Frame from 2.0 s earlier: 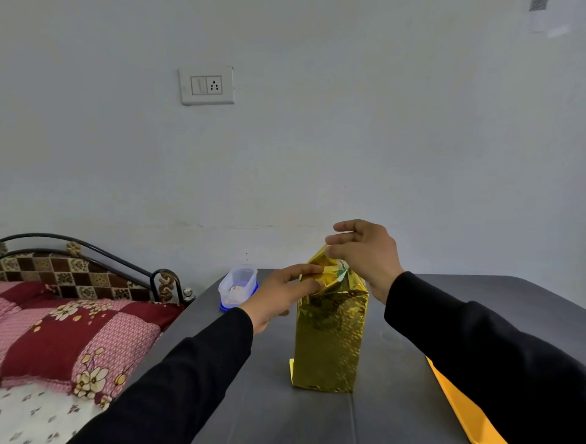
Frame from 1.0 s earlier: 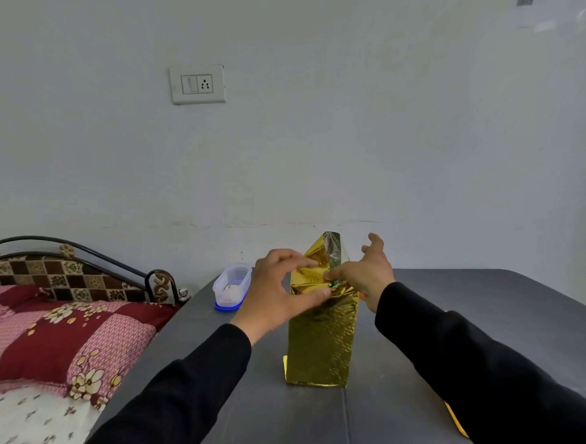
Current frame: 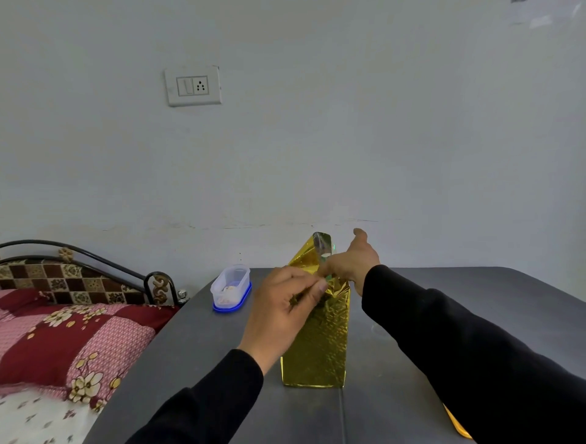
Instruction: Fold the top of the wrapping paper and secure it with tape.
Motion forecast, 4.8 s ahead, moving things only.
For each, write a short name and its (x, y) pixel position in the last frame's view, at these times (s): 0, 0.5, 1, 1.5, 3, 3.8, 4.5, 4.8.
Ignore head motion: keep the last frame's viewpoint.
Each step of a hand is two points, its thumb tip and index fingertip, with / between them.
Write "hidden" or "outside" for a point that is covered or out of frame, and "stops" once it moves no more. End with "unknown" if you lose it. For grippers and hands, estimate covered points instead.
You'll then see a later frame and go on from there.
left hand: (321, 283)/(323, 279) (299, 258)/(302, 252) (325, 288)/(318, 263) (324, 296)/(317, 266) stops
right hand: (320, 274)/(356, 231) (316, 277)/(358, 233) (315, 274)/(359, 233) (310, 250)/(325, 224) (319, 274)/(342, 240) (316, 265)/(336, 251) (326, 262)/(337, 237) (330, 258)/(341, 263)

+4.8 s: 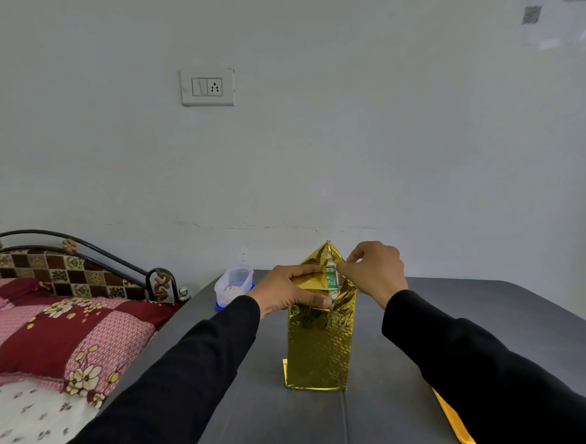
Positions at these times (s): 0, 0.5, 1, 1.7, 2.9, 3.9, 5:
box wrapped in gold foil: (320, 328) (320, 327) (323, 325) (337, 322) (337, 322) (337, 322) (328, 331)
piece of clear tape: hidden hidden hidden hidden (496, 406) (444, 326) hidden
left hand: (329, 302)/(324, 267) (328, 299)/(325, 267) (325, 260)/(322, 253) (492, 408)/(449, 342) (464, 398)/(447, 350) (438, 328)/(436, 307) (349, 263)/(346, 252)
right hand: (339, 263)/(350, 267) (346, 265)/(353, 270) (384, 268)/(380, 275) (478, 360)/(493, 376) (486, 415)/(489, 415) (489, 299)/(435, 323) (365, 270)/(405, 253)

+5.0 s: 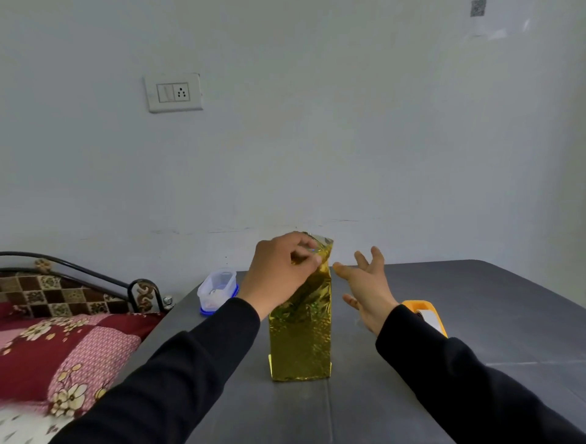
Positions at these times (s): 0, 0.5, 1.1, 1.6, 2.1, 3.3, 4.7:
left hand: (318, 255)/(315, 245) (304, 227)/(307, 211) (308, 245)/(325, 236) (327, 243)/(323, 240) (312, 295)/(311, 265) (304, 273)/(285, 241) (310, 288)/(312, 283)
right hand: (336, 261)/(374, 241) (327, 261)/(359, 244) (324, 268)/(353, 248) (314, 268)/(349, 246) (306, 273)/(343, 248) (309, 268)/(339, 249) (302, 273)/(336, 249)

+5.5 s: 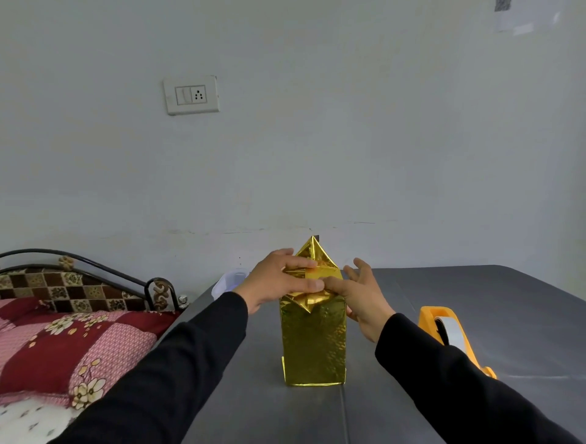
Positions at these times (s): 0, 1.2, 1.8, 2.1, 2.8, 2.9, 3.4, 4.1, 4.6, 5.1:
left hand: (327, 282)/(321, 261) (312, 288)/(306, 263) (311, 288)/(305, 263) (311, 289)/(306, 265) (312, 289)/(306, 264) (311, 288)/(306, 264) (329, 298)/(294, 247) (298, 256)/(300, 248) (310, 258)/(312, 249) (309, 255)/(309, 240)
right hand: (317, 277)/(352, 252) (323, 256)/(335, 244) (303, 269)/(312, 261) (305, 275)/(312, 262) (295, 270)/(316, 258) (296, 267)/(317, 261) (314, 261)/(319, 258) (314, 292)/(309, 267) (325, 293)/(313, 285) (327, 288)/(319, 285)

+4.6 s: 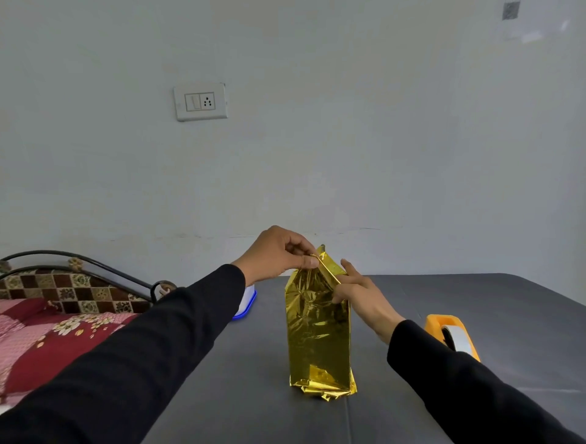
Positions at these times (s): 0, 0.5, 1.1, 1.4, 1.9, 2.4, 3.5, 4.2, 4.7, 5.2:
box wrapped in gold foil: (319, 328) (320, 328) (321, 328) (321, 328) (321, 328) (321, 328) (323, 328) (323, 328) (334, 324) (334, 324)
left hand: (316, 264)/(317, 255) (315, 261)/(315, 246) (314, 258)/(314, 249) (306, 240)/(307, 232) (306, 269)/(312, 262) (310, 260)/(312, 262) (322, 260)/(323, 254) (310, 219)/(306, 220) (464, 378)/(436, 333) (491, 407)/(450, 343)
right hand: (331, 300)/(318, 291) (332, 294)/(325, 291) (334, 297)/(328, 294) (337, 297)/(333, 304) (337, 298)/(325, 294) (337, 301)/(329, 302) (338, 289)/(326, 275) (338, 260)/(336, 257) (464, 321)/(469, 337) (466, 364)/(484, 367)

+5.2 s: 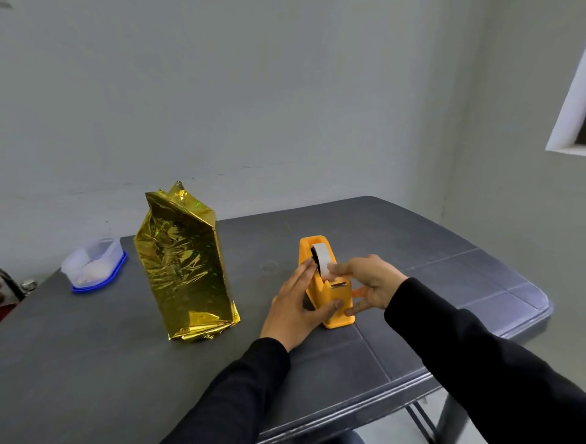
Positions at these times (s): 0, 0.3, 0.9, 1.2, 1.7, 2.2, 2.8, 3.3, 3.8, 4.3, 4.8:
piece of clear tape: hidden hidden (344, 293) (355, 300) (369, 281) (337, 221) hidden hidden hidden hidden hidden
left hand: (342, 300)/(315, 257) (343, 299)/(315, 257) (322, 292)/(314, 263) (323, 294)/(316, 264) (375, 286)/(381, 255) (338, 212)/(333, 185) (183, 149)/(168, 117) (169, 196)/(169, 198) (185, 214)/(175, 213) (178, 222)/(175, 226) (174, 223)/(174, 226)
right hand: (325, 272)/(341, 271) (337, 274)/(342, 280) (338, 287)/(342, 306) (358, 297)/(347, 315) (403, 272)/(357, 297) (373, 223)/(351, 227) (216, 180)/(229, 166) (201, 206)/(231, 177) (188, 212)/(229, 180) (193, 218)/(230, 185) (192, 212)/(228, 177)

